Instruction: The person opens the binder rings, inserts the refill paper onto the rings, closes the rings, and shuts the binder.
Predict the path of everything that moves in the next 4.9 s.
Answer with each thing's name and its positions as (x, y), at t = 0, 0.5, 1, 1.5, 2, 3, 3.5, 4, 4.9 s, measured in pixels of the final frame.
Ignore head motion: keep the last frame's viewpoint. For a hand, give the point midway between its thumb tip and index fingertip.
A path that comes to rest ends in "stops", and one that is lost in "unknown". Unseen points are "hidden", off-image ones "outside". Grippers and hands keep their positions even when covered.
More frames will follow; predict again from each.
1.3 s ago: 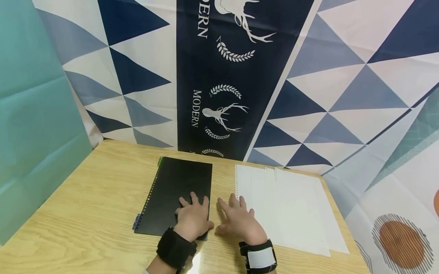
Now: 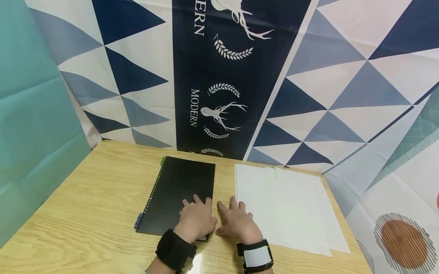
black ring binder: (179, 196) (180, 196) (179, 197) (179, 199) (167, 194) (155, 193) (157, 194) (160, 194) (163, 194)
left hand: (220, 207) (219, 206) (208, 195) (178, 180) (144, 172) (80, 182) (88, 196) (93, 204) (135, 191)
right hand: (224, 218) (218, 215) (212, 220) (212, 221) (212, 222) (214, 223) (218, 223) (222, 221) (223, 221)

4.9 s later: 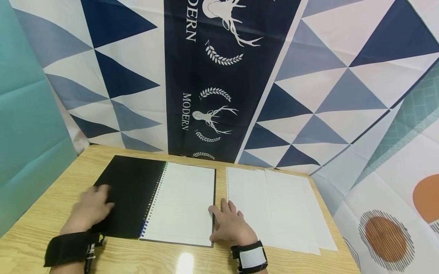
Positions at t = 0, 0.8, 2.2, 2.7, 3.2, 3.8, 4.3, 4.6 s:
left hand: (125, 196) (153, 218) (149, 226) stops
right hand: (216, 224) (200, 220) (151, 251) stops

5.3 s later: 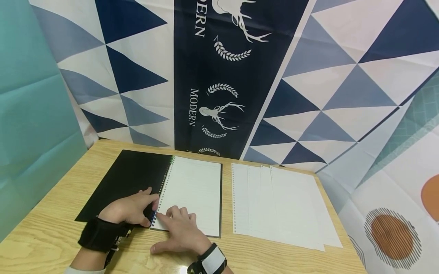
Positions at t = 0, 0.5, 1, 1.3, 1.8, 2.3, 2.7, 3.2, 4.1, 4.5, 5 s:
right hand: (159, 232) (158, 231) (157, 231) (158, 232) (157, 236) (158, 235) (159, 234) (160, 233) (160, 228) (166, 209) (177, 170)

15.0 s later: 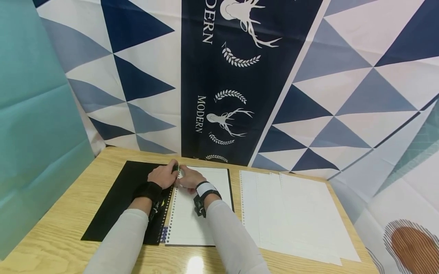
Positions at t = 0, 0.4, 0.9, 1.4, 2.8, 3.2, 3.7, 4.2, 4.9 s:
left hand: (185, 167) (184, 168) (183, 168) (184, 168) (184, 212) (183, 213) (184, 210) (223, 207) (283, 273)
right hand: (185, 173) (184, 173) (184, 173) (183, 175) (212, 234) (216, 237) (226, 219) (316, 209) (346, 243)

